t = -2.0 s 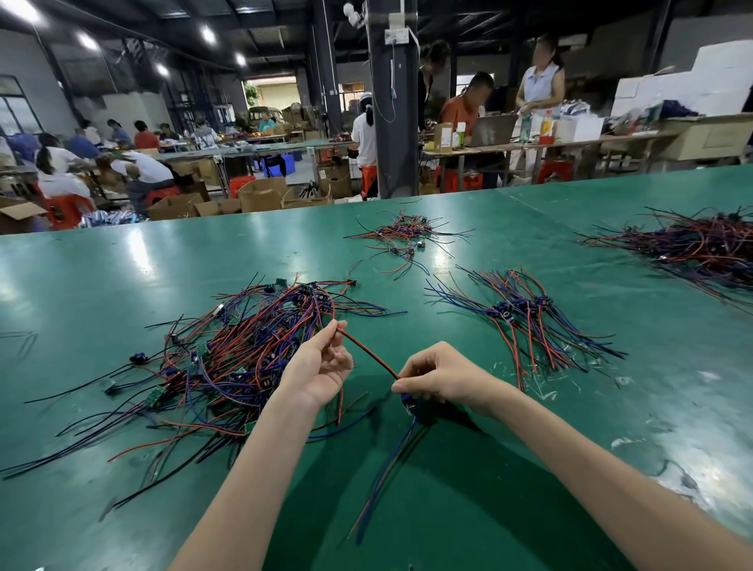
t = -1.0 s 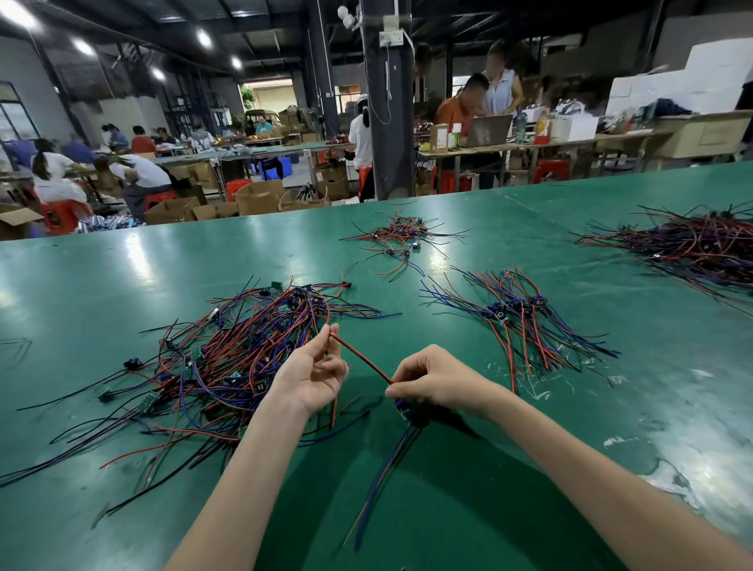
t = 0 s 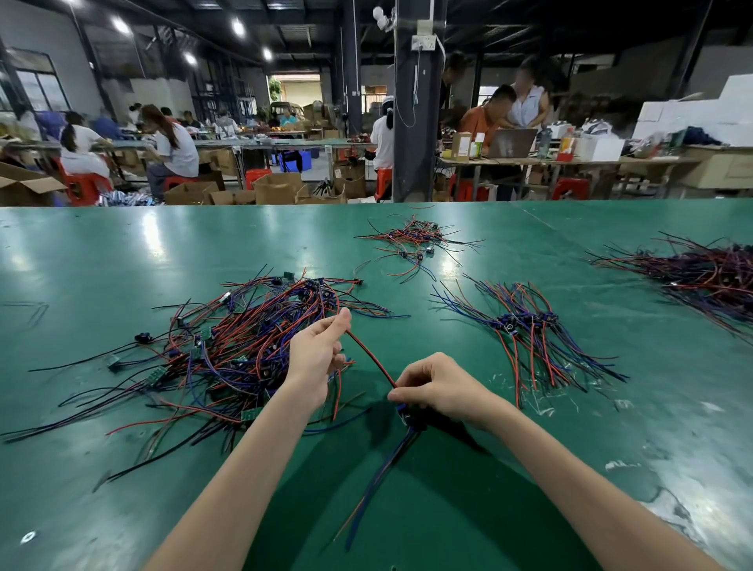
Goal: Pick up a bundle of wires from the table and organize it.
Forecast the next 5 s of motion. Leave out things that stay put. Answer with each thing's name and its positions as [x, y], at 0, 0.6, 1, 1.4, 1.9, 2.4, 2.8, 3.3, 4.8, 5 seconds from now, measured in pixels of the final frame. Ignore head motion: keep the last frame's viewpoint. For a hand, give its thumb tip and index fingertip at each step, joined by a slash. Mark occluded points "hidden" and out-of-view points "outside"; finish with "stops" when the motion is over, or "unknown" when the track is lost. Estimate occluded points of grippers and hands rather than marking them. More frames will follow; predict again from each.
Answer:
red and blue wire bundle with small circuit board: [405, 412] [401, 397] [402, 398] [403, 395] [401, 393] [395, 400] [395, 398] [396, 407] [403, 413] [403, 416]
left hand: [348, 310]/[349, 319] [405, 361]/[404, 361] [406, 362]/[408, 361] [405, 359]/[408, 360] [400, 356]/[400, 362] [364, 330]/[361, 347] [353, 322]/[351, 340] [343, 315]/[352, 322] [351, 317]/[358, 322] [353, 317]/[360, 319]
right hand: [386, 397]/[395, 400] [389, 381]/[388, 384] [391, 380]/[390, 383] [391, 379]/[391, 381] [389, 378]/[400, 388] [379, 383]/[386, 391] [378, 382]/[387, 390] [378, 394]/[388, 399] [384, 401]/[388, 404] [383, 402]/[390, 405]

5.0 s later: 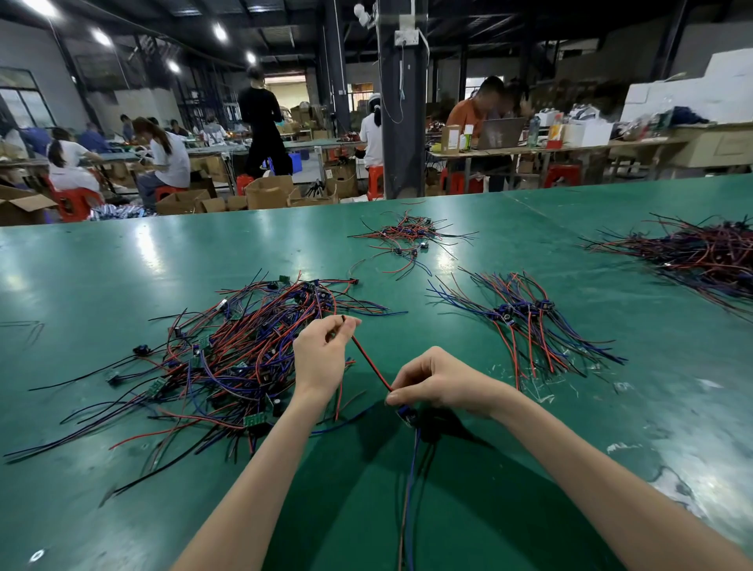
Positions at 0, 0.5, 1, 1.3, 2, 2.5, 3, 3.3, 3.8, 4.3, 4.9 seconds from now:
red and blue wire bundle with small circuit board: [405, 412] [405, 418] [407, 400] [426, 354] [412, 338] [409, 335] [409, 339] [406, 336] [438, 315] [446, 314] [442, 324]
left hand: [350, 317]/[357, 319] [356, 319]/[364, 321] [360, 318]/[361, 326] [407, 356]/[413, 362] [411, 354]/[417, 362] [412, 359]/[422, 368] [412, 358]/[420, 365] [412, 360]/[414, 378] [434, 372]/[443, 381] [443, 375]/[451, 394] [450, 389]/[454, 408]
right hand: [384, 400]/[391, 402] [385, 407]/[392, 408] [391, 389]/[397, 393] [418, 339]/[423, 344] [410, 334]/[406, 340] [403, 351]/[397, 353] [401, 350]/[395, 356] [400, 349]/[396, 358] [433, 326]/[425, 337] [440, 324]/[433, 336] [437, 331]/[430, 346]

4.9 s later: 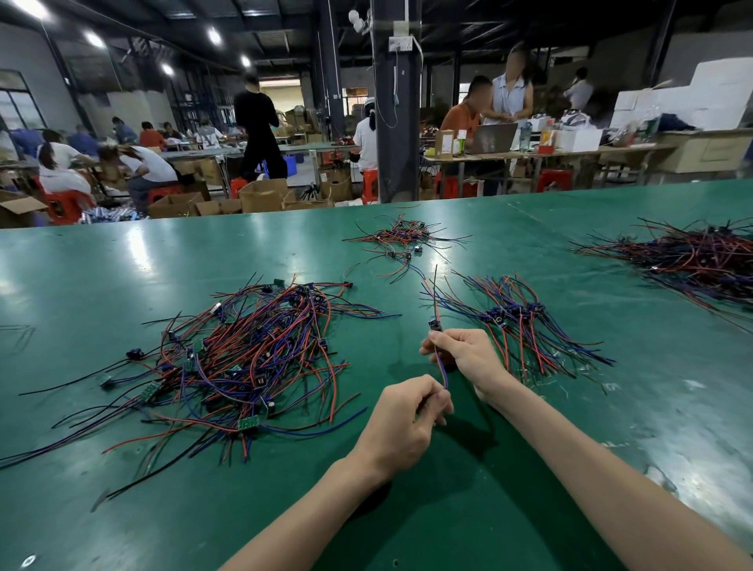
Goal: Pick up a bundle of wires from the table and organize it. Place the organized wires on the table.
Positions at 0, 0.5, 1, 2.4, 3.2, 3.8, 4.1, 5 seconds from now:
red and blue wire bundle with small circuit board: [435, 326] [434, 324] [427, 319] [443, 311] [504, 317] [509, 315] hidden hidden
left hand: [443, 391]/[446, 409] [442, 386]/[435, 422] [410, 370]/[414, 369] [440, 386]/[454, 393] [463, 405]/[470, 418] [312, 351]/[314, 330] [283, 369]/[279, 355] [330, 347]/[334, 358]
right hand: [430, 333]/[424, 349] [429, 334]/[421, 348] [422, 326]/[413, 336] [437, 320]/[427, 331] [511, 321]/[509, 334] [511, 318]/[511, 310] [481, 325]/[474, 319] [429, 350]/[420, 349]

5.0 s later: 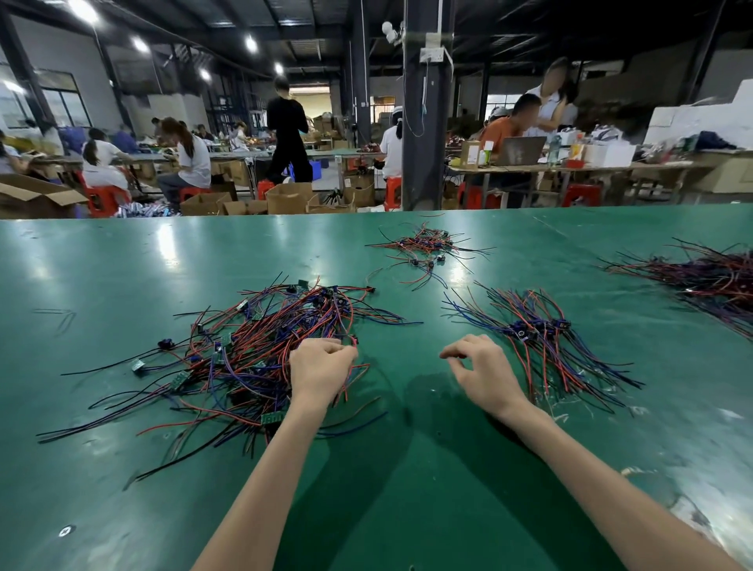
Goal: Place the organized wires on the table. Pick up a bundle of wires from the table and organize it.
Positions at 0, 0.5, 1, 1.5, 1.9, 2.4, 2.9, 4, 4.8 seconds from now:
red and blue wire bundle with small circuit board: [346, 343] [425, 357] [410, 375] [417, 373] [422, 381] [423, 391] [424, 394] [431, 400] [428, 401]
left hand: [353, 349]/[356, 360] [436, 400]/[435, 404] [412, 364]/[423, 368] [403, 355]/[409, 352] [410, 358]/[411, 358] [415, 362]/[413, 361] [416, 362]/[414, 363] [353, 325]/[351, 336] [345, 330]/[350, 337]
right hand: [450, 358]/[441, 357] [426, 352]/[419, 361] [411, 387]/[415, 376] [411, 355]/[397, 380] [410, 376]/[405, 385] [410, 379]/[409, 394] [412, 381]/[414, 393] [416, 393]/[418, 408] [412, 392]/[415, 409]

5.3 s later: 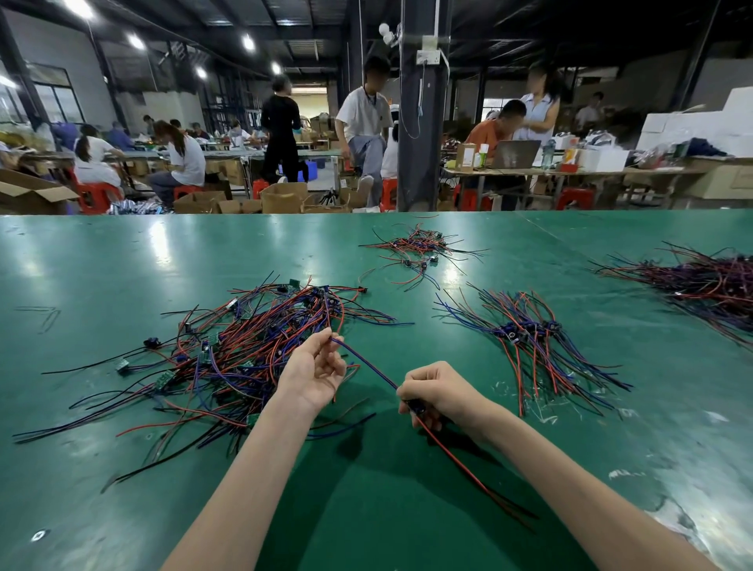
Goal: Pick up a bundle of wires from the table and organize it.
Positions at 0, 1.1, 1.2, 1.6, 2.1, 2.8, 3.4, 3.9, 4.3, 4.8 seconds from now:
red and blue wire bundle with small circuit board: [415, 405] [415, 396] [415, 398] [411, 402] [411, 406] [411, 390] [419, 373] [381, 350] stops
left hand: [333, 330]/[338, 337] [385, 343]/[385, 352] [369, 335]/[371, 343] [338, 323]/[342, 329] [338, 327]/[343, 330] [374, 333]/[376, 341] [431, 385]/[420, 398] [400, 355]/[393, 368] [400, 355]/[394, 368] [393, 355]/[389, 365]
right hand: [399, 396]/[405, 411] [400, 381]/[404, 398] [399, 383]/[402, 400] [397, 390]/[402, 407] [395, 392]/[399, 408] [396, 374]/[398, 394] [406, 350]/[400, 368] [389, 370]/[400, 392] [387, 383]/[391, 388] [383, 397]/[394, 402]

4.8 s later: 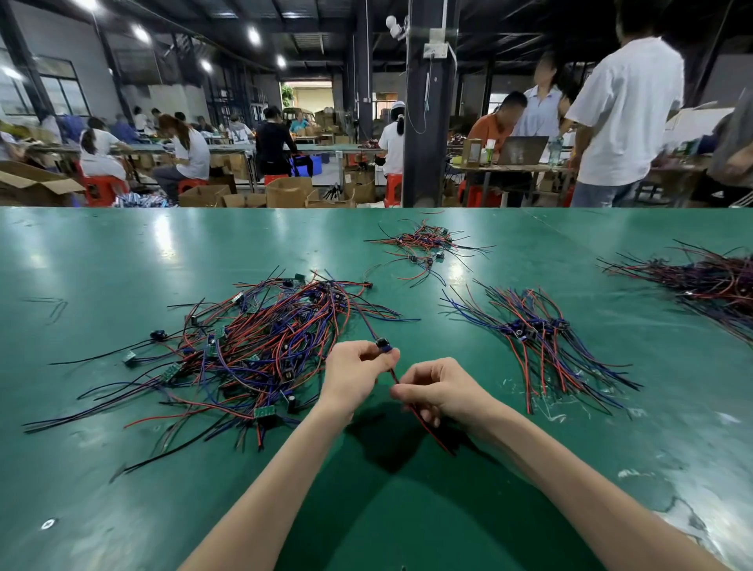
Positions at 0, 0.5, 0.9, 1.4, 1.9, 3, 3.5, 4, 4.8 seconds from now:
red and blue wire bundle with small circuit board: [384, 345] [350, 333] [345, 329] [340, 325] [338, 323] [398, 353] [399, 352] [354, 334] [344, 326]
left hand: [399, 350]/[395, 360] [364, 333]/[359, 350] [360, 330]/[355, 342] [355, 326]/[352, 340] [354, 323]/[350, 338] [416, 364]/[411, 372] [413, 358]/[408, 368] [369, 334]/[364, 347] [362, 326]/[357, 339]
right hand: [388, 391]/[400, 397] [382, 412]/[391, 415] [392, 407]/[395, 411] [400, 405]/[395, 409] [410, 406]/[398, 410] [401, 384]/[413, 393] [401, 384]/[414, 393] [396, 400]/[406, 403] [400, 424]/[405, 407]

